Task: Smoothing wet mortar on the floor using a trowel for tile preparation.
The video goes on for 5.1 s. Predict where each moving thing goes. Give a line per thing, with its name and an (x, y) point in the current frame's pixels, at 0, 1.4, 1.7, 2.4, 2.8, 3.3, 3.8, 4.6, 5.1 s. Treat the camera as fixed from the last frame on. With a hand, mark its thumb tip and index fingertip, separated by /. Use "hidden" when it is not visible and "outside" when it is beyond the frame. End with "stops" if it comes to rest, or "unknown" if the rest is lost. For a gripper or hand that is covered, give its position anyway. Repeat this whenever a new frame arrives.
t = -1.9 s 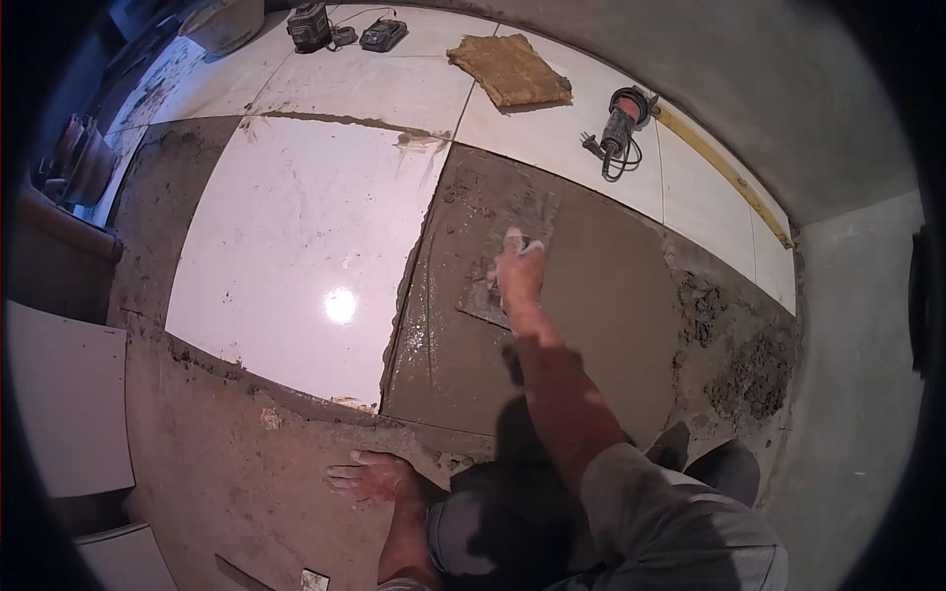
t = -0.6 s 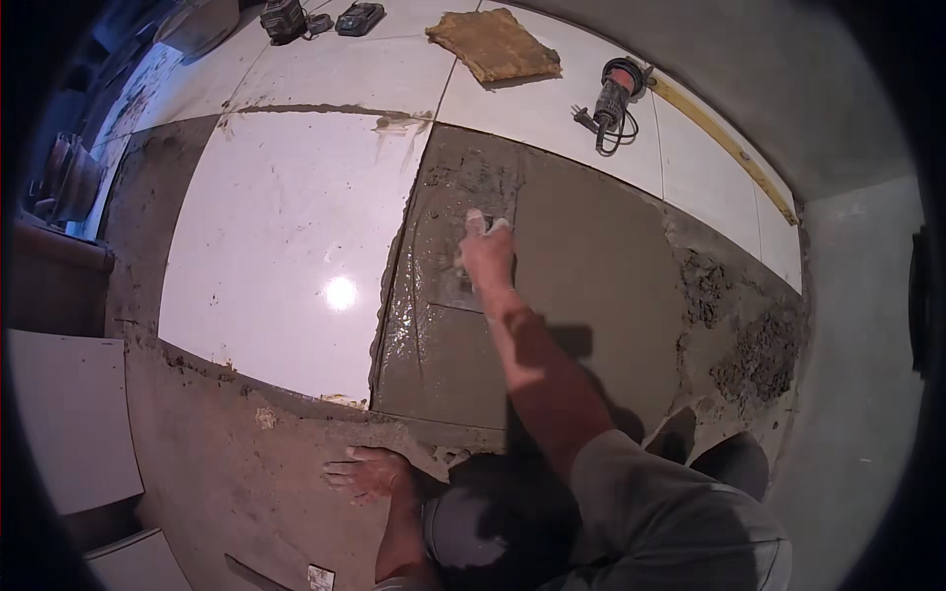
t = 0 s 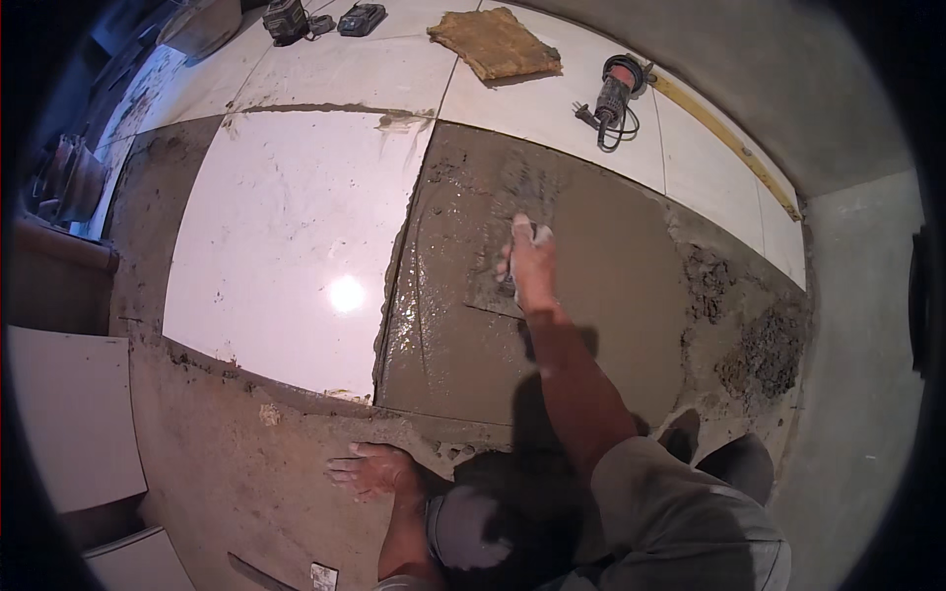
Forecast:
rectangular steel trowel: (516, 239) (708, 382) (702, 360) (623, 296) (552, 215) (518, 243) (515, 193) (503, 203) (483, 277)
left hand: (351, 444)/(326, 465) (326, 439)/(303, 459) (329, 439)/(307, 461) (344, 447)/(321, 467) unknown
right hand: (520, 219)/(520, 234) (726, 370)/(721, 383) (716, 345)/(709, 352) (641, 290)/(646, 302) (558, 246)/(581, 243) (536, 253)/(557, 239) (523, 185)/(542, 180) (515, 192)/(525, 189) (505, 272)/(518, 260)

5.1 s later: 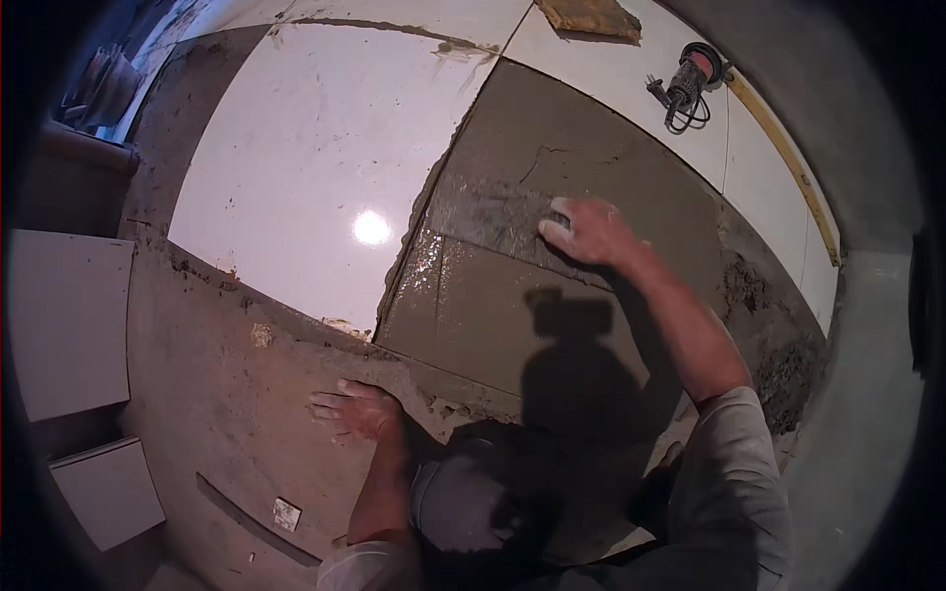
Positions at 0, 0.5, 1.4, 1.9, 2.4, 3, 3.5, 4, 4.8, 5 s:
rectangular steel trowel: (520, 228) (567, 162) (514, 295) (521, 187) (565, 186) (725, 309) (784, 369) (760, 367) (767, 357) (742, 350)
right hand: (546, 228)/(561, 219) (581, 155)/(595, 150) (534, 299)/(546, 289) (516, 187)/(519, 200) (566, 175)/(567, 191) (747, 297)/(736, 305) (792, 376)/(798, 369) (768, 372)/(774, 369) (769, 345)/(773, 347) (747, 341)/(752, 338)

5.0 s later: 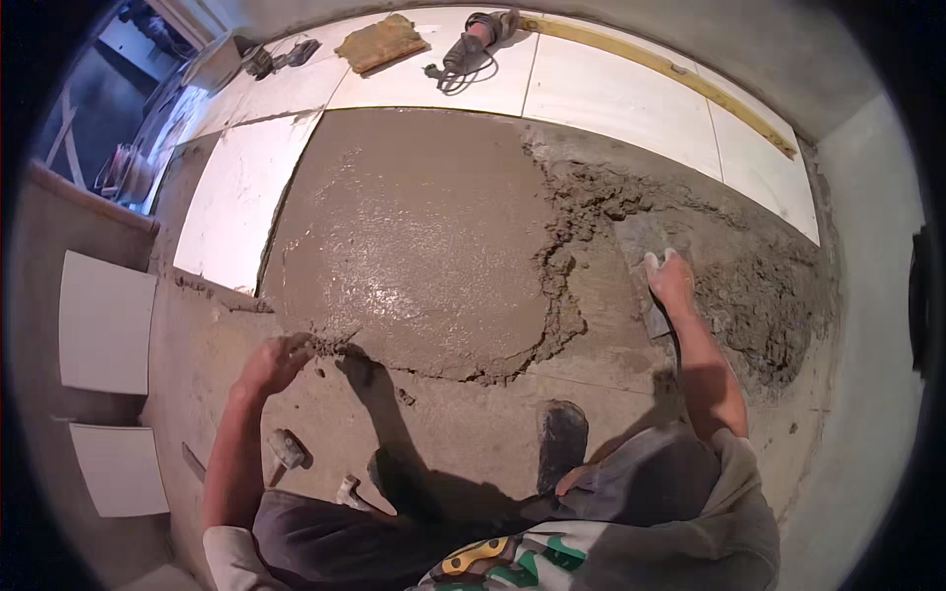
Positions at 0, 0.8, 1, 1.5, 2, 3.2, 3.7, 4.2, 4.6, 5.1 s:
rectangular steel trowel: (655, 270) (647, 262) (602, 242) (527, 128) (518, 166) (490, 178) (436, 176) (453, 180) (418, 177) (455, 176)
left hand: (308, 351)/(303, 338) (259, 362)/(254, 352) (259, 363)/(255, 356) (253, 380)/(248, 378) (250, 340)/(238, 355) (251, 344)/(234, 359) unknown
right hand: (650, 255)/(668, 254) (650, 241)/(659, 257) (602, 215)/(614, 228) (522, 158)/(536, 146) (514, 146)/(548, 159) (489, 154)/(510, 180) (431, 162)/(460, 172) (451, 163)/(477, 179) (414, 164)/(442, 174) (454, 157)/(481, 172)

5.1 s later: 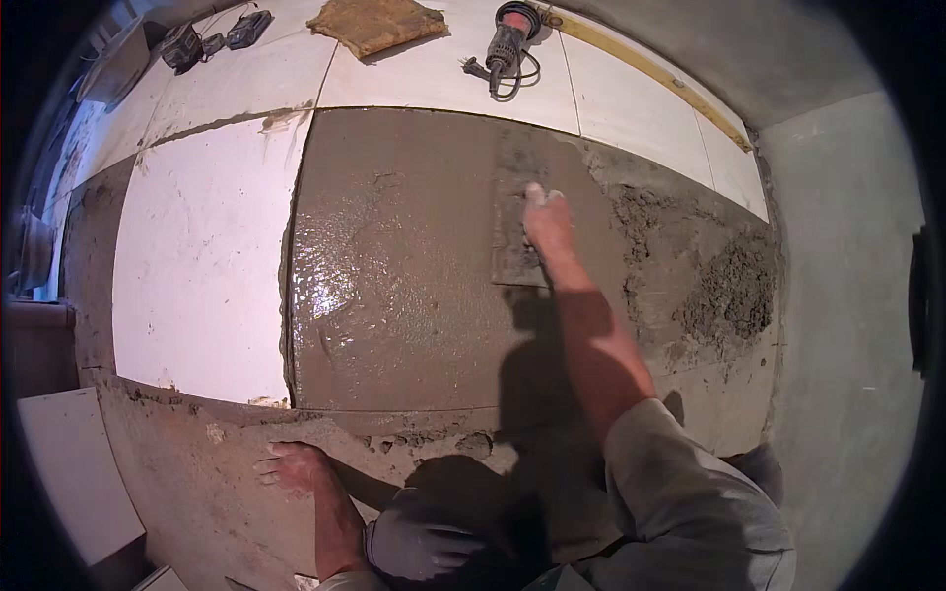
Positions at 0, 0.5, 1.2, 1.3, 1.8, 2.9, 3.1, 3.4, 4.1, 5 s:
rectangular steel trowel: (523, 205) (543, 207) (479, 199) (463, 199) (389, 197) (526, 210) (579, 219) (552, 212) (393, 250) (632, 291)
right hand: (531, 187)/(547, 200) (548, 188)/(563, 205) (483, 178)/(505, 191) (466, 177)/(489, 190) (377, 182)/(411, 184) (529, 191)/(551, 201) (584, 199)/(602, 216) (561, 192)/(564, 214) (401, 241)/(427, 228) (652, 302)/(656, 284)

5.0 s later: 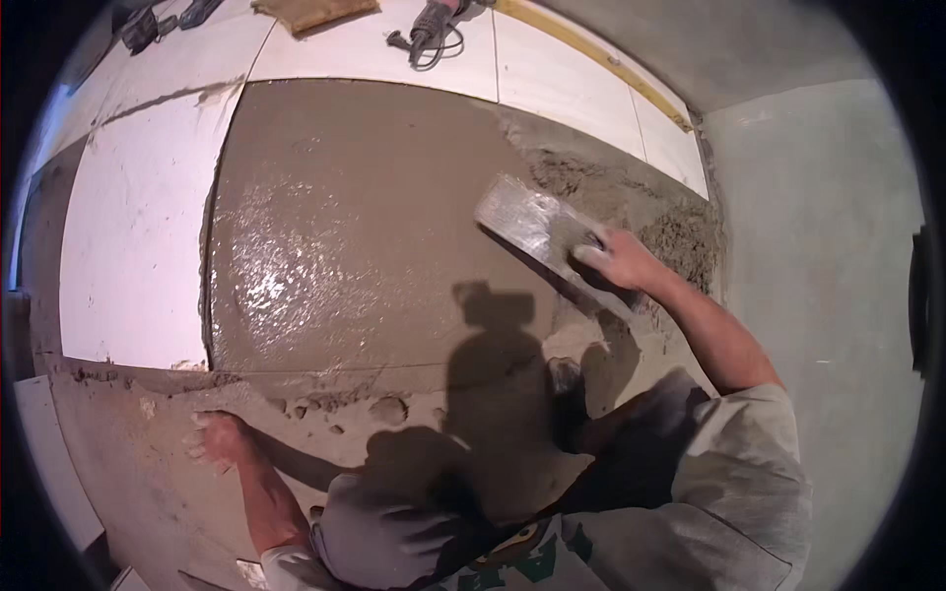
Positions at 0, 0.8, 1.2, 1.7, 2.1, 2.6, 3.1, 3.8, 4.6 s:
rectangular steel trowel: (562, 245) (623, 216) (628, 207) (608, 247) (606, 191) (582, 159) (538, 170) (525, 173) (511, 163)
left hand: (196, 414)/(183, 440) (239, 514)/(220, 508) (350, 417)/(310, 397) (293, 482)/(261, 467) (290, 476)/(258, 462) (285, 480)/(254, 469) (284, 454)/(257, 442) unknown
right hand: (583, 256)/(588, 240) (627, 224)/(637, 224) (630, 218)/(638, 215) (607, 234)/(611, 244) (613, 193)/(617, 185) (588, 170)/(599, 166) (550, 155)/(559, 159) (538, 158)/(545, 158) (524, 143)/(529, 139)

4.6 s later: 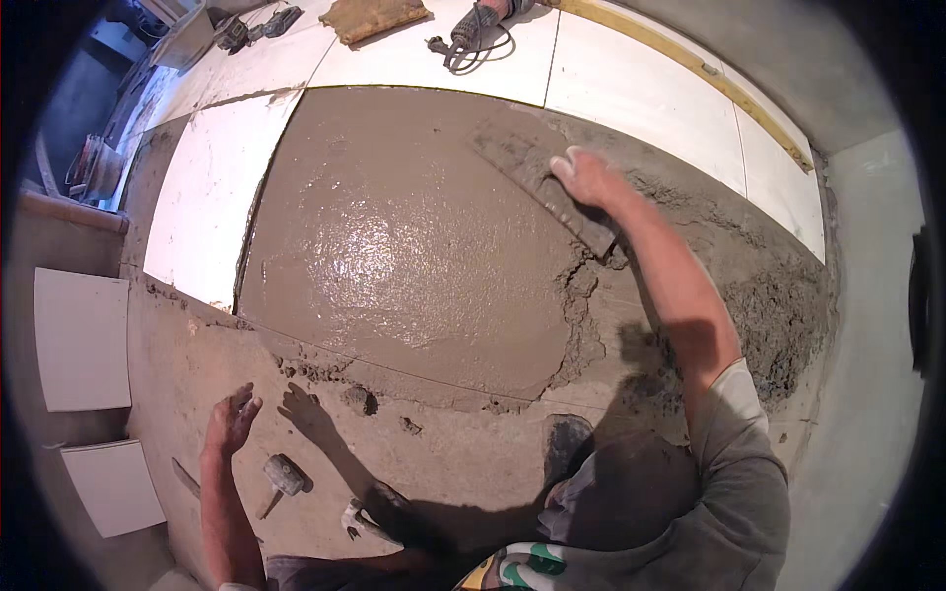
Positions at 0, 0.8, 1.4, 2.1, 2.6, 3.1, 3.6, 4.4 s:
rectangular steel trowel: (548, 183) (666, 288) (732, 427) (701, 383) (644, 338) (372, 276) (306, 247) (318, 287)
left hand: (259, 401)/(248, 384) (257, 383)/(247, 363) (263, 384)/(253, 366) (249, 384)/(240, 366) (230, 390)/(223, 377) (234, 409)/(230, 398) (242, 418)/(239, 410) (251, 409)/(248, 402)
right hand: (558, 159)/(576, 157) (678, 288)/(694, 286) (742, 421)/(753, 424) (720, 376)/(715, 382) (653, 327)/(668, 325) (372, 282)/(403, 253) (321, 280)/(330, 257) (312, 276)/(338, 252)

